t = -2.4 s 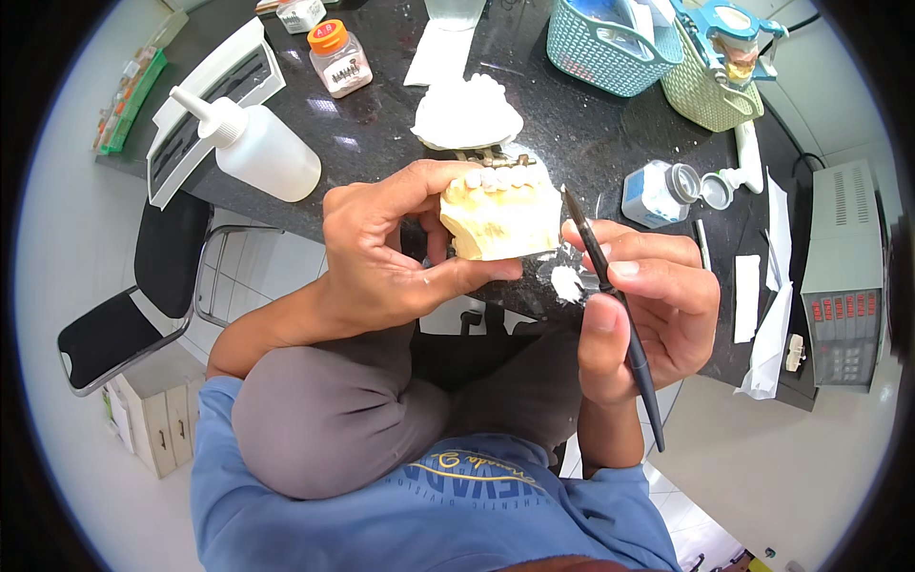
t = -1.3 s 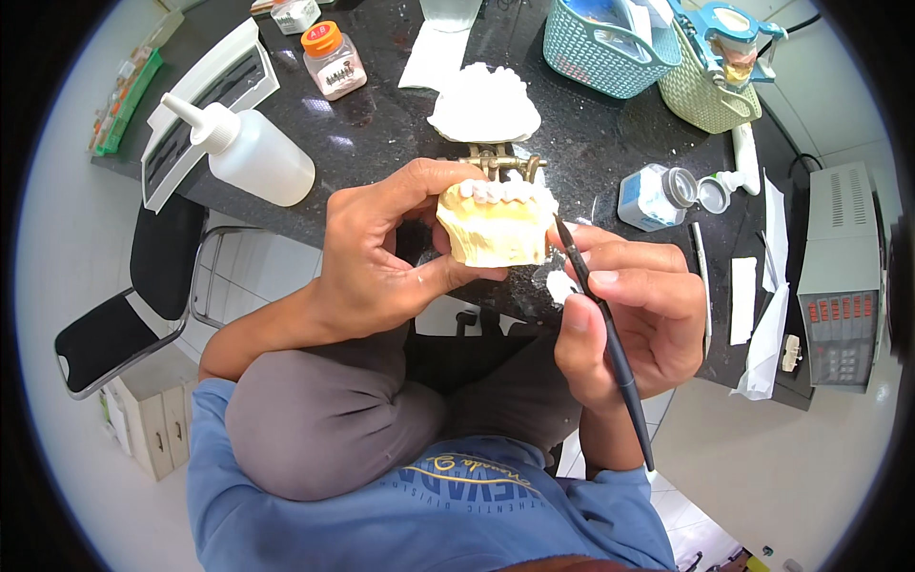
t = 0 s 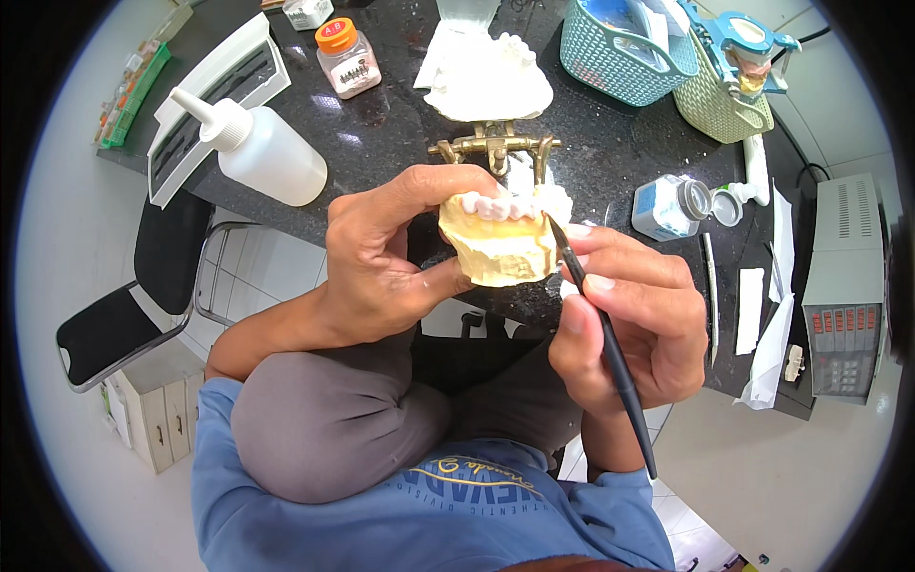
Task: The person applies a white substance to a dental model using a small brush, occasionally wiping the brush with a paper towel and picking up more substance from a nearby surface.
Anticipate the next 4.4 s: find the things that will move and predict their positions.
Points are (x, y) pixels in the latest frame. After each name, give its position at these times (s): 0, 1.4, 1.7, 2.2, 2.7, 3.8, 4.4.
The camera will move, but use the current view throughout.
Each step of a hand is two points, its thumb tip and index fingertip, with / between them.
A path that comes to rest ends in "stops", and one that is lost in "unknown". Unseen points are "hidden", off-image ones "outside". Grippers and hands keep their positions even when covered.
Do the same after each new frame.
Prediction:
yellow and white dental model on brass articulator: (502, 229) (501, 231) (502, 233) (500, 235) (502, 233) (437, 231) (420, 217)
small black brush: (608, 339) (610, 343) (608, 345) (606, 342) (614, 348) outside (641, 137)
left hand: (498, 264)/(492, 187) (502, 270)/(492, 190) (498, 272)/(490, 189) (496, 272)/(491, 191) (493, 270)/(484, 190) (439, 277)/(418, 194) (435, 272)/(383, 185)
right hand: (554, 283)/(603, 272) (557, 287)/(602, 280) (554, 286)/(598, 280) (554, 285)/(597, 279) (562, 292)/(619, 282) outside (555, 84)/(559, 72)

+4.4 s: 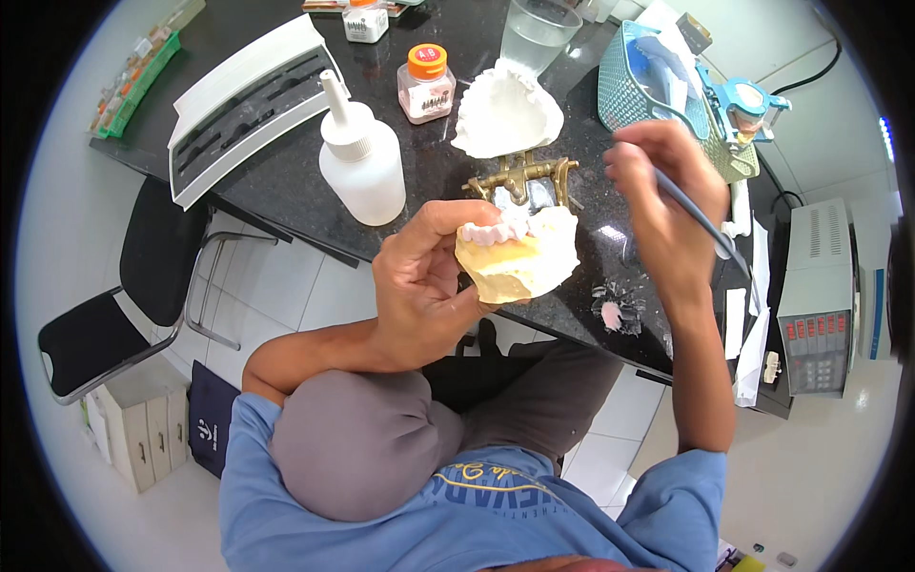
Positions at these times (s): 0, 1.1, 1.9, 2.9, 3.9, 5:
yellow and white dental model on brass articulator: (519, 250) (528, 267) stops
small black brush: (683, 200) (620, 358) (613, 359) hidden (610, 362) (625, 357)
left hand: (523, 298)/(492, 219) (534, 298)/(509, 234) (536, 301)/(510, 241) (527, 301)/(519, 238) (529, 295)/(504, 234) (525, 300)/(511, 235)
right hand: (626, 150)/(626, 139) (580, 323)/(621, 316) (570, 330)/(616, 322) unknown

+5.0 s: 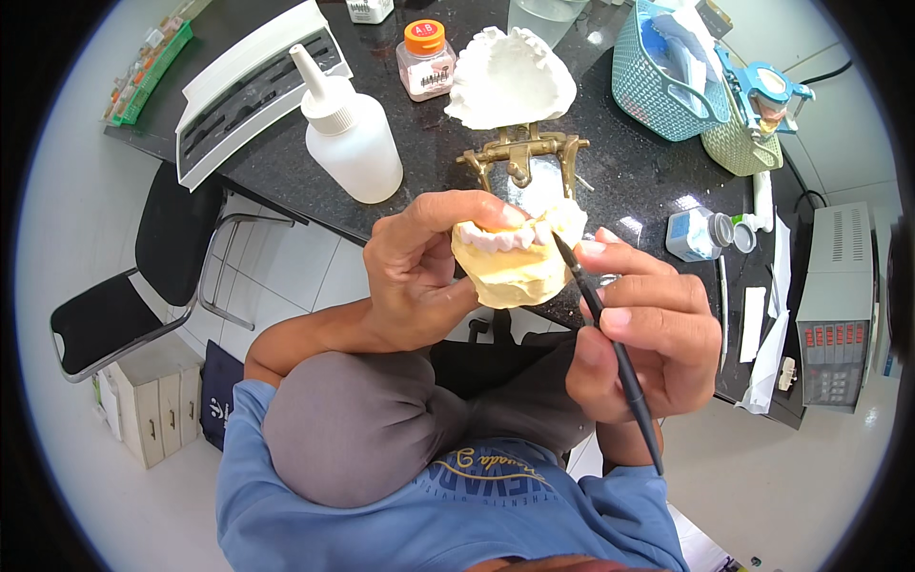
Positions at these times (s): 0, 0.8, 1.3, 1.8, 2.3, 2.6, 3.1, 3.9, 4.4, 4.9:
yellow and white dental model on brass articulator: (516, 249) (516, 252) (503, 251) (503, 251) (496, 257) (497, 259) (476, 227) (529, 241) (571, 253) (571, 255)
small black brush: (618, 347) (612, 349) (605, 352) (600, 346) (603, 352) (638, 351) (697, 370) (683, 370) (702, 362) (653, 366)
left hand: (518, 282)/(499, 210) (515, 282)/(504, 214) (509, 286)/(481, 210) (507, 292)/(481, 213) (503, 291)/(472, 219) (503, 289)/(471, 221) (473, 266)/(403, 172) (519, 277)/(463, 183) (558, 283)/(556, 220) (566, 286)/(564, 225)
right hand: (564, 318)/(609, 303) (560, 317)/(607, 303) (548, 322)/(603, 307) (538, 321)/(597, 301) (543, 328)/(598, 306) (584, 322)/(639, 301) (678, 336)/(683, 334) (650, 335)/(656, 330) (675, 345)/(698, 330) (604, 328)/(661, 323)

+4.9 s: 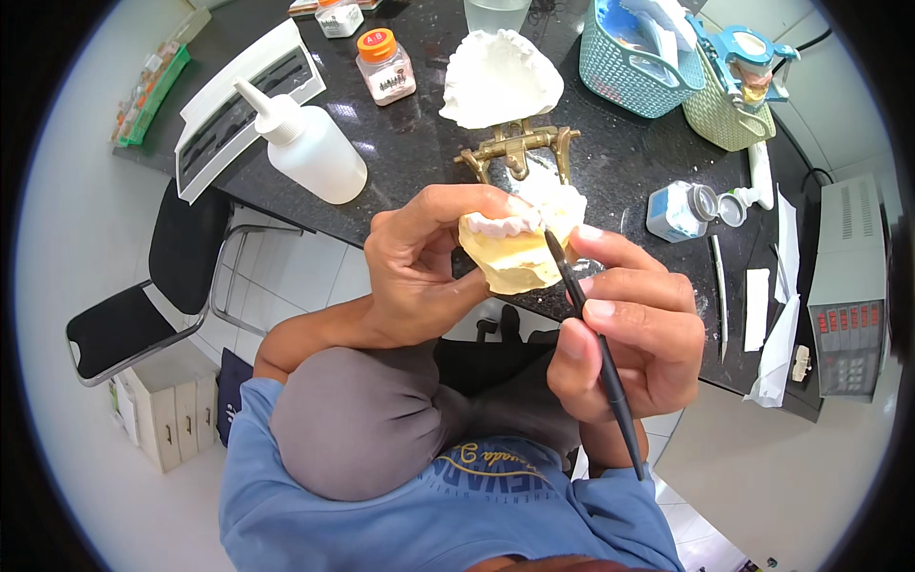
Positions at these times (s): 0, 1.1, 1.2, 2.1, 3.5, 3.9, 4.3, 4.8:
left hand: (522, 270)/(506, 206) (528, 291)/(503, 208) (529, 289)/(501, 210) (519, 280)/(501, 210) stops
right hand: (548, 309)/(604, 299) (543, 309)/(602, 295) (541, 311)/(592, 299) (536, 315)/(586, 305) (540, 309)/(597, 295) stops

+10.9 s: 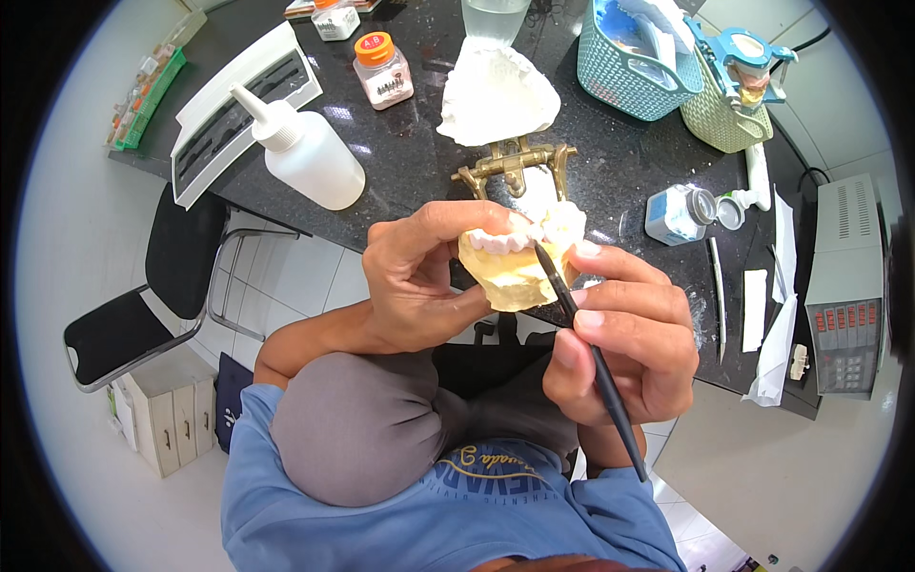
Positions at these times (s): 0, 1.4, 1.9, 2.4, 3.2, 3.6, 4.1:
yellow and white dental model on brass articulator: (519, 255) (529, 228) (517, 220) (492, 210) (489, 212) (494, 216) (515, 222)
small black brush: (596, 357) (696, 367) (688, 360) (678, 357) stops
left hand: (519, 285)/(505, 220) (522, 262)/(516, 194) (509, 260)/(481, 179) (501, 257)/(454, 160) (498, 260)/(433, 149) (500, 267)/(454, 170) (509, 272)/(483, 188)
right hand: (538, 315)/(592, 306) (676, 327)/(690, 318) (651, 325)/(659, 310) (637, 326)/(649, 320) (639, 320)/(650, 316) (635, 321)/(644, 317) (642, 334)/(663, 313)

